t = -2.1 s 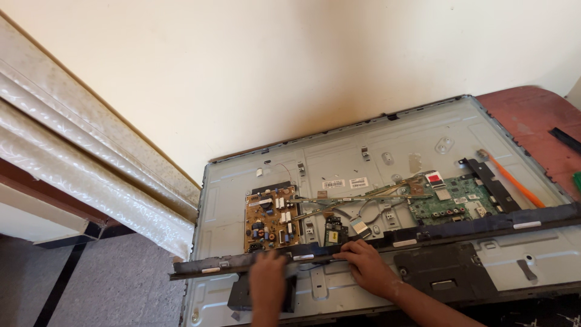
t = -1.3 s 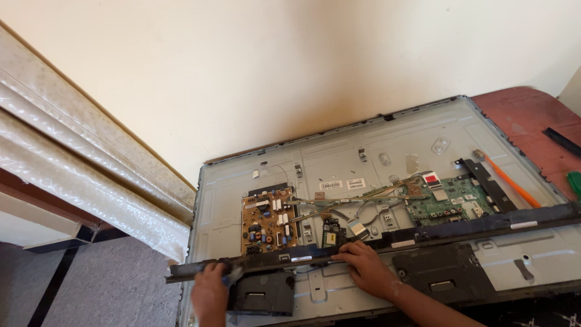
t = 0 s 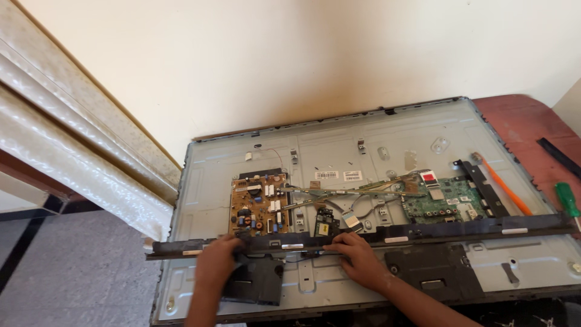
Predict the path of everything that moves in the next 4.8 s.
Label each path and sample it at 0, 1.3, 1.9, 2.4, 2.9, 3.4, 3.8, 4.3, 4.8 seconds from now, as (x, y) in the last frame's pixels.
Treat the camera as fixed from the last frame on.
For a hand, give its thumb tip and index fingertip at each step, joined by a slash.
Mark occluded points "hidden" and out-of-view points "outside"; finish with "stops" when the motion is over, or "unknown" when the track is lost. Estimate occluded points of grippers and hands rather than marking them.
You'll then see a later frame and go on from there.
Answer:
dark grey cloth: (241, 245) (195, 248) (197, 254) (220, 240) (186, 259) (238, 245) (206, 246) (247, 243) (204, 250)
black TV speaker box: (252, 280) (252, 280) (252, 280) (252, 280) (252, 280) (252, 280) (252, 280) (266, 291) (267, 288)
left hand: (229, 255)/(239, 247) (184, 241)/(177, 230) (182, 250)/(190, 237) (213, 252)/(223, 241) (171, 251)/(174, 249) (222, 255)/(234, 247) (196, 254)/(205, 248) (239, 255)/(249, 248) (197, 261)/(209, 250)

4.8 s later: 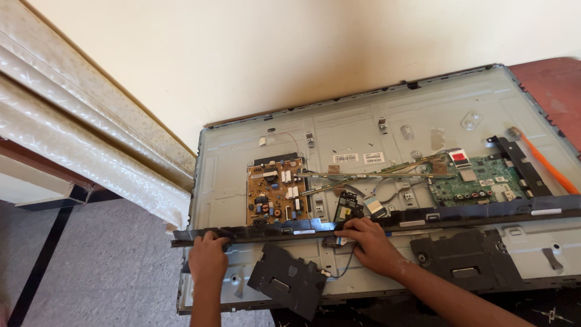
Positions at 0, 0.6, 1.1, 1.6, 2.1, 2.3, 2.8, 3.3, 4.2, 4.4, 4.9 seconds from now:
long black TV bezel strip: (372, 224) (372, 224) (372, 223) (381, 225) (382, 223) (382, 223) (390, 217) (369, 227) (369, 227) (369, 227) (365, 225)
dark grey cloth: (223, 240) (188, 271) (217, 264) (257, 258) (275, 247) (241, 240) (345, 247) (347, 275) (326, 280) (309, 280) (309, 277)
orange toothbrush: (544, 162) (544, 162) (544, 162) (544, 162) (544, 162) (544, 162) (544, 162) (536, 163) (328, 210) (279, 230) (379, 204)
left hand: (217, 250)/(228, 239) (178, 262)/(181, 246) (204, 254)/(201, 251) (231, 248)/(243, 238) (248, 235)/(262, 235) (223, 235)/(234, 235) (285, 250)/(300, 236) (316, 273)/(320, 260) (333, 277)/(325, 247) (328, 271)/(319, 243) (334, 266)/(326, 254)
right hand: (359, 248)/(339, 234) (359, 248)/(339, 234) (359, 248)/(338, 235) (361, 248)/(338, 237) (361, 249)/(337, 237) (363, 248)/(337, 236) (376, 225)/(361, 216) (551, 179)/(560, 161) (352, 213)/(341, 205) (292, 227)/(291, 223) (403, 230)/(408, 212)

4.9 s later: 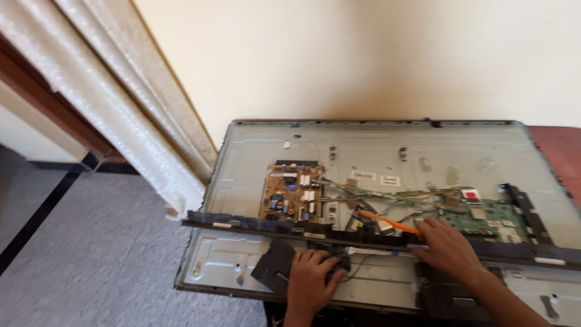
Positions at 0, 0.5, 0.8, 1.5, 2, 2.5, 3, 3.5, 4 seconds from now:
long black TV bezel strip: (376, 241) (390, 247) (401, 233) (412, 216) (392, 224) (390, 219) (407, 229) (398, 230) (393, 230)
dark grey cloth: (336, 263) (351, 267) (365, 270) (369, 277) stops
orange toothbrush: (393, 223) (415, 221) (439, 234) (478, 233) (462, 216) (456, 194) (449, 201) (441, 203) (489, 236)
left hand: (343, 271)/(336, 258) (337, 269)/(335, 261) (334, 256)/(326, 246) (309, 210)/(307, 195) (309, 220)/(310, 206) (300, 226)/(265, 218) (353, 240)/(361, 217) (353, 240)/(358, 218) (353, 235)/(356, 218)
right hand: (412, 253)/(420, 237) (434, 249)/(435, 234) (452, 240)/(453, 230) (477, 240)/(492, 230) (456, 246)/(469, 217) (453, 233)/(459, 206) (447, 238)/(453, 196) (441, 237)/(451, 220) (506, 259)/(504, 240)

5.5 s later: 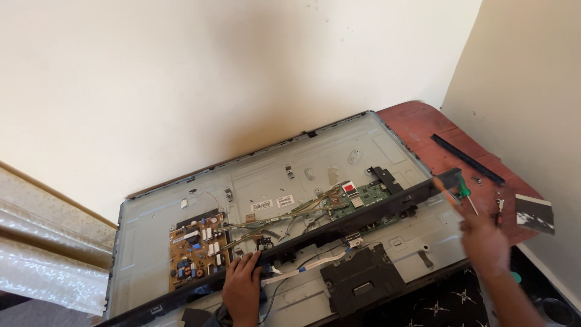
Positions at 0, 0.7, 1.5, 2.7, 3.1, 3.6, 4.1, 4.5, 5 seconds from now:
orange toothbrush: (453, 203) (428, 218) (430, 208) (463, 202) (461, 209) (430, 207) (428, 207) (448, 208) (436, 224)
right hand: (463, 230)/(456, 221) (447, 242)/(438, 224) (443, 229)/(435, 217) (477, 222)/(467, 202) (469, 234)/(462, 220) (418, 227)/(435, 202) (417, 230)/(432, 205) (431, 232)/(442, 207) (455, 255)/(438, 232)

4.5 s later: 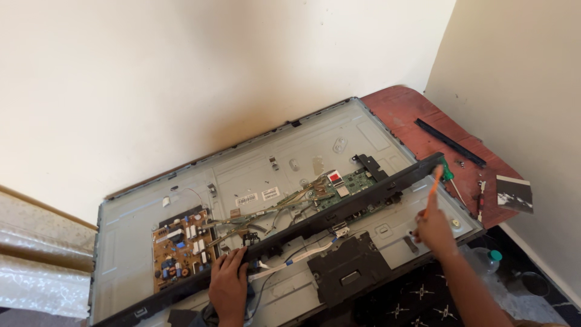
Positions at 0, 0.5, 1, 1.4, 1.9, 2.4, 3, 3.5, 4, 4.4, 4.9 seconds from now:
orange toothbrush: (433, 193) (422, 209) (381, 222) (378, 218) (433, 184) (381, 212) (344, 233) (346, 229) (376, 215) (314, 239) (387, 199)
right hand: (417, 218)/(427, 193) (441, 239)/(424, 218) (409, 244)/(389, 221) (400, 236)/(393, 228) (445, 211)/(435, 195) (401, 237)/(399, 226) (377, 255)/(360, 235) (371, 251)/(354, 234) (402, 242)/(381, 217) (351, 260)/(324, 238) (407, 231)/(391, 211)

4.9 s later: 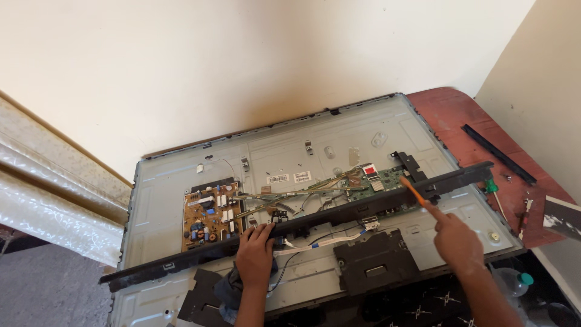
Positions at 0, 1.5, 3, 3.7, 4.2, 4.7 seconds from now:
orange toothbrush: (420, 199) (374, 215) (402, 217) (377, 215) (369, 214) (393, 210)
right hand: (437, 234)/(424, 212) (397, 218)/(392, 211) (422, 222)/(417, 214) (396, 224)/(386, 215) (390, 228)/(383, 219) (410, 229)/(406, 220)

